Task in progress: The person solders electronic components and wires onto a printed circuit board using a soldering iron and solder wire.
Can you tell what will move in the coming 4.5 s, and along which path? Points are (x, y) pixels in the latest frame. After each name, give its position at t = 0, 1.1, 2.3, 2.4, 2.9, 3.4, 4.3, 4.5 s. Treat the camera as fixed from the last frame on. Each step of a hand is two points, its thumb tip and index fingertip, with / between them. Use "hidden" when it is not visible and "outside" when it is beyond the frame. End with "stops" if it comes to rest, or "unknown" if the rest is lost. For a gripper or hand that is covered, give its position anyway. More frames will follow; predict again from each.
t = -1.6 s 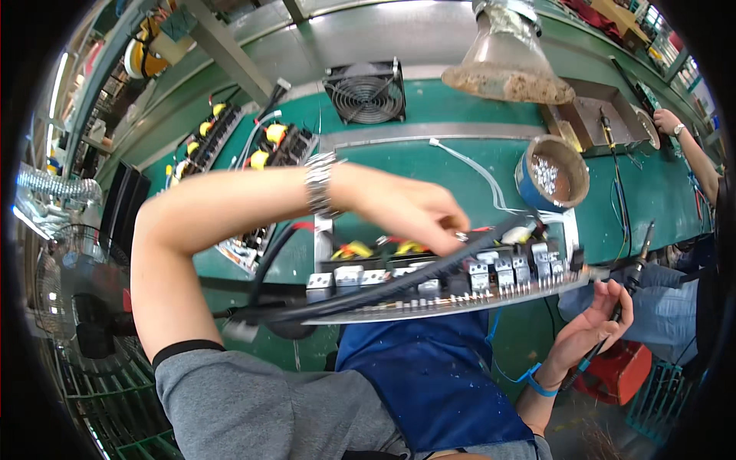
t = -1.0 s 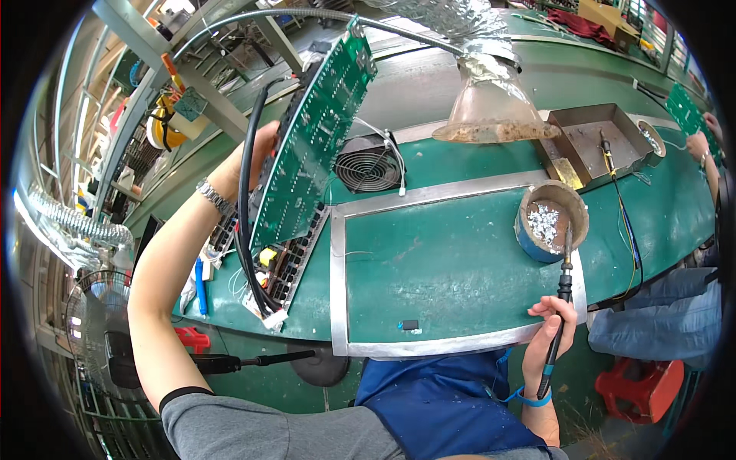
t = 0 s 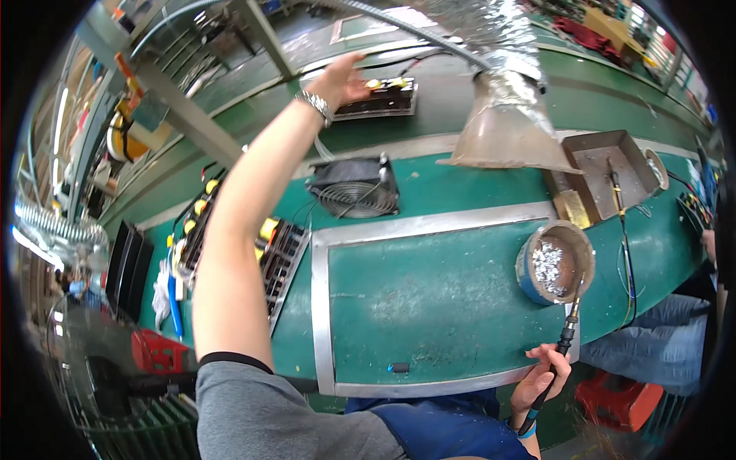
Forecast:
green circuit board with yellow transformers and cables: (373, 100) (386, 92) (386, 92) (386, 92) hidden hidden hidden hidden
green circuit board with yellow transformers and cables: (277, 260) (266, 282) (445, 349) (434, 336) (426, 339) stops
soldering iron: (559, 356) (559, 348) (544, 392) (537, 381) (561, 361) (528, 332) (441, 328) (441, 338)
thin solder wire: (342, 293) (342, 293) (342, 293) (342, 293) (342, 293) (351, 289) (349, 295) (356, 311)
left hand: (357, 55)/(357, 63) (251, 323)/(241, 296) (418, 280)/(420, 279) (414, 241)/(420, 247) (325, 281)/(325, 268) (341, 302)/(343, 290) (341, 309)/(340, 300) (346, 319)/(345, 311)
right hand: (551, 379)/(552, 350) (558, 350)/(556, 326) (528, 411)/(537, 377) (499, 398)/(526, 374) (552, 381)/(569, 351) (534, 342)/(540, 312) (449, 329)/(441, 312) (447, 339)/(443, 322)

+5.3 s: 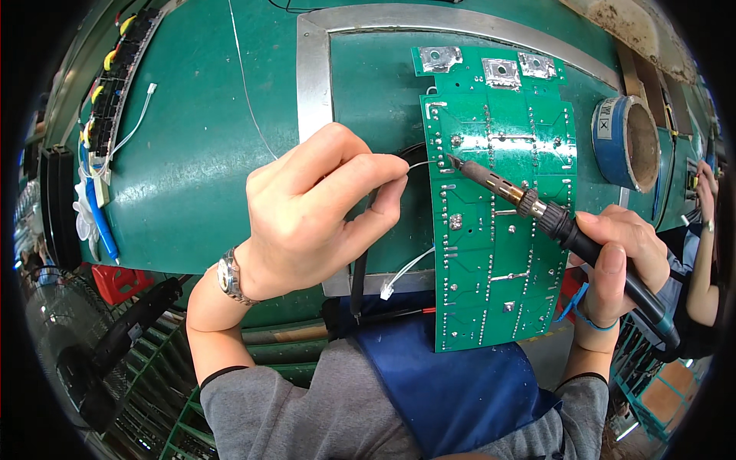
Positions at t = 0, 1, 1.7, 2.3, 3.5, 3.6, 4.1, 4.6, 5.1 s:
soldering iron: (573, 236) (554, 264) (560, 275) (552, 305) (546, 330) (544, 330) (540, 343) (536, 356) (537, 367)
thin solder wire: (414, 166) (431, 188) (434, 203) (438, 230) (435, 280) (437, 273) (435, 287) (436, 309) (439, 349)
left hand: (378, 178)/(391, 167) (404, 209)/(418, 191) (408, 228)/(420, 212) (392, 262)/(424, 243) (391, 299)/(420, 284) (392, 297)/(420, 282) (393, 314)/(420, 299) (401, 330)/(421, 318) (399, 357)/(424, 349)
right hand: (598, 247)/(583, 216) (571, 269)/(563, 246) (581, 281)/(570, 258) (571, 320)/(566, 290) (564, 350)/(558, 316) (558, 348)/(554, 317) (555, 362)/(550, 332) (549, 375)/(546, 347) (552, 384)/(548, 361)

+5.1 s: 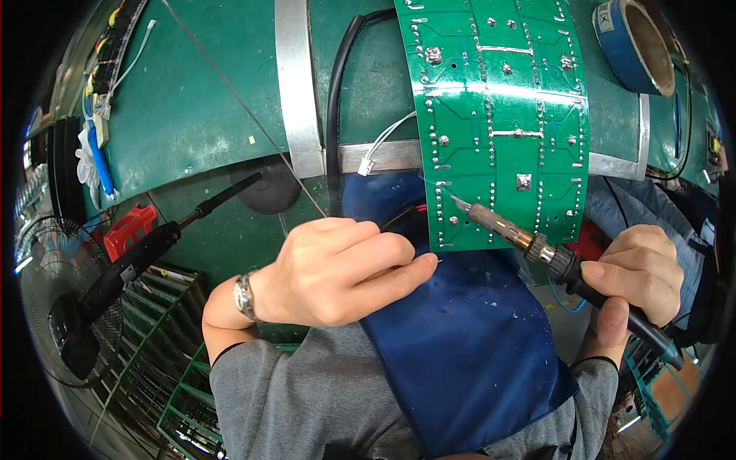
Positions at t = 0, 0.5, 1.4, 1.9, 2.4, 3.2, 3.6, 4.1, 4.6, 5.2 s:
soldering iron: (573, 274) (552, 280) (617, 177) (542, 35) (553, 69) (531, 112) (543, 138) (543, 171) (544, 194) (541, 227)
thin solder wire: (438, 260) (435, 205) (379, 63) outside outside (408, 20) (411, 45) (414, 60) (409, 74) (413, 103)
left hand: (384, 265)/(415, 249) (379, 241)/(413, 213) (330, 84)/(348, 55) outside (358, 17)/outside (373, 42)/(384, 20) (369, 65)/(385, 40) (372, 77)/(390, 52) (365, 94)/(384, 67) (371, 128)/(394, 99)
right hand: (596, 302)/(587, 265) (573, 301)/(568, 270) (646, 245)/(639, 167) (558, 45)/(547, 13) (561, 93)/(562, 46) (534, 147)/(544, 93) (551, 179)/(563, 120) (550, 213)/(562, 158) (547, 259)/(563, 191) (543, 271)/(555, 223)

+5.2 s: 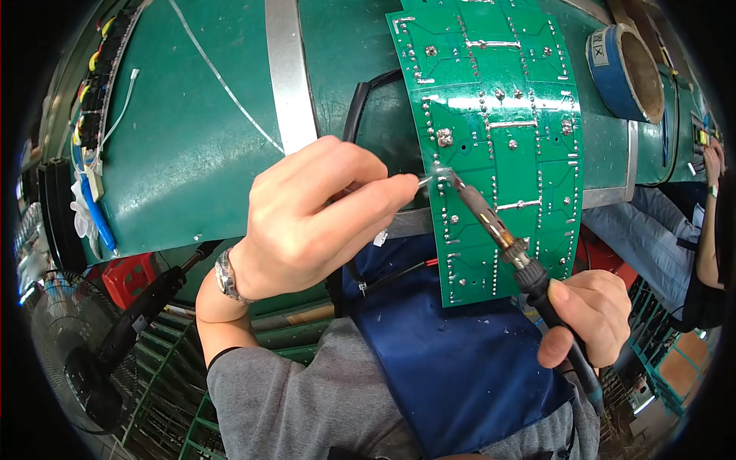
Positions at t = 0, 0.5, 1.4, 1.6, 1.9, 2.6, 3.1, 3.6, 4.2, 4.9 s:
soldering iron: (537, 290) (523, 303) (523, 335) (513, 327) (511, 327) (516, 347) (512, 357) (518, 363) (505, 362) (660, 187)
thin solder wire: (423, 181) (435, 194) (440, 293) (430, 241) (440, 234) (438, 261) (442, 275) (442, 303) (444, 287) (450, 11)
left hand: (383, 204)/(406, 181) (385, 223)/(412, 199) (399, 292)/(421, 283) (396, 251)/(418, 241) (395, 245)/(424, 236) (389, 279)/(424, 269) (389, 290)/(424, 277) (402, 309)/(432, 302) (399, 297)/(431, 290) (417, 34)/(428, 13)
right hand: (538, 325)/(548, 286) (524, 342)/(536, 306) (523, 368)/(535, 339) (513, 356)/(524, 331) (515, 358)/(525, 332) (518, 382)/(525, 351) (510, 386)/(521, 358) (519, 403)/(528, 364) (508, 396)/(517, 364) (667, 184)/(672, 166)

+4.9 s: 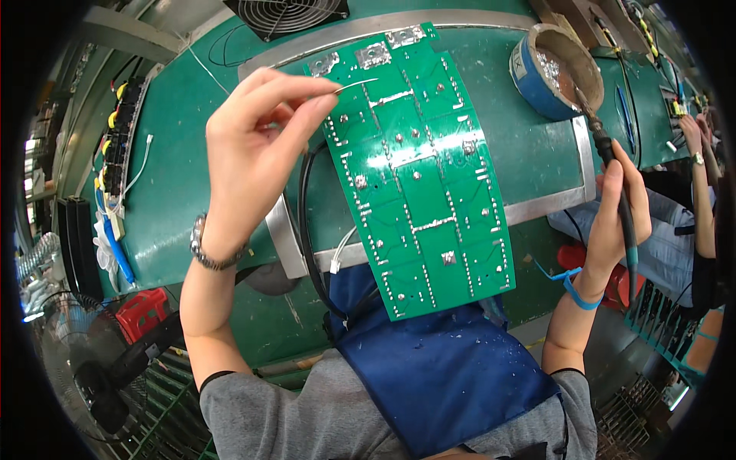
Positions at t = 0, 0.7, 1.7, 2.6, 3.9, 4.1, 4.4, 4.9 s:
soldering iron: (612, 172) (546, 127) (524, 150) (524, 173) (538, 228) (532, 228) (551, 260) (540, 266)
thin solder wire: (347, 86) (421, 68) (445, 86) (453, 97) (306, 110) (309, 110) (305, 116) (321, 120)
left hand: (326, 111)/(332, 93) (395, 80)/(403, 67) (416, 102)/(426, 88) (424, 114)/(437, 98) (435, 156)/(454, 139) (436, 154)/(457, 135) (438, 169)/(458, 153) (440, 179)/(463, 164)
right hand: (619, 166)/(622, 146) (555, 133)/(551, 100) (530, 147)/(540, 127) (526, 183)/(547, 156) (548, 250)/(553, 212) (545, 250)/(552, 219) (558, 283)/(569, 245) (548, 288)/(557, 255)

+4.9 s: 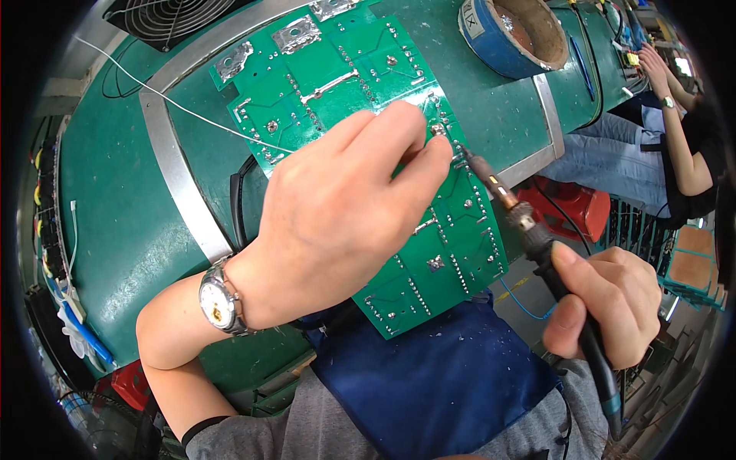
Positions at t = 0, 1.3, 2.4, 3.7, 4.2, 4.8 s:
soldering iron: (550, 264) (551, 295) (544, 307) (552, 335) (542, 336) (547, 345)
thin solder wire: (241, 135) (463, 193) (469, 210) (266, 216) (301, 214) (288, 231)
left hand: (404, 173)/(433, 151) (406, 218)/(452, 195) (426, 230)/(460, 218) (423, 261)/(462, 249) (428, 267)/(477, 243) (442, 280)/(468, 270)
right hand: (561, 286)/(567, 250) (557, 317)/(562, 286) (549, 327)/(554, 301) (553, 360)/(559, 331) (539, 359)/(549, 330) (546, 370)/(554, 341)

